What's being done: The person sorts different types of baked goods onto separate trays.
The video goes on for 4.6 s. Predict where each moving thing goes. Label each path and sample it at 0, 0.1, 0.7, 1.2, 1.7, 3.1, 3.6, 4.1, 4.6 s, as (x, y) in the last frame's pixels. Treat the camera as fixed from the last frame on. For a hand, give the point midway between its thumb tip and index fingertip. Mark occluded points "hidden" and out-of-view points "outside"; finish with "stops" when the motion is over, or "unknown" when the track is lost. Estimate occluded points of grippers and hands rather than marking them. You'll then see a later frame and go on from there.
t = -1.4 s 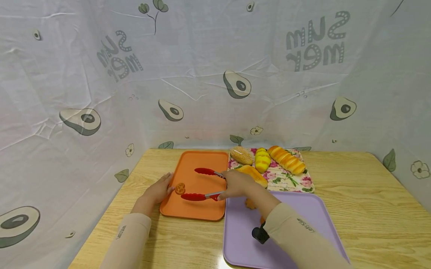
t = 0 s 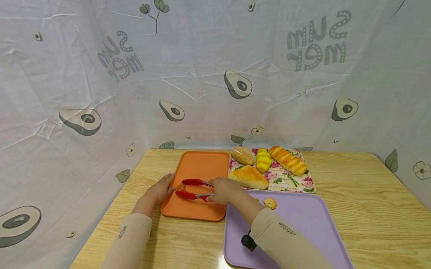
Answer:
red-tipped metal tongs: (204, 191) (204, 190) (208, 187) (217, 182) (234, 185) (279, 214) (282, 219) (282, 220) (282, 213)
brown pretzel cookie: (181, 188) (180, 187) (184, 184) (191, 177) (206, 180) (243, 215) (247, 220) stops
right hand: (212, 192) (212, 192) (217, 188) (227, 183) (246, 187) (291, 213) (294, 217) (295, 217) (293, 211)

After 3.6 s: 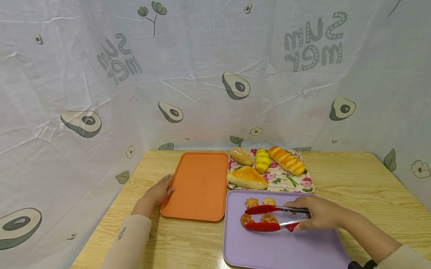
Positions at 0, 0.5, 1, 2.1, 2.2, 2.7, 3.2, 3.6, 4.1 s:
red-tipped metal tongs: (281, 219) (281, 220) (280, 213) (301, 170) (306, 169) (328, 177) (337, 187) (337, 191) hidden
right hand: (292, 217) (294, 217) (291, 211) (310, 176) (314, 176) (337, 181) (343, 195) (342, 199) unknown

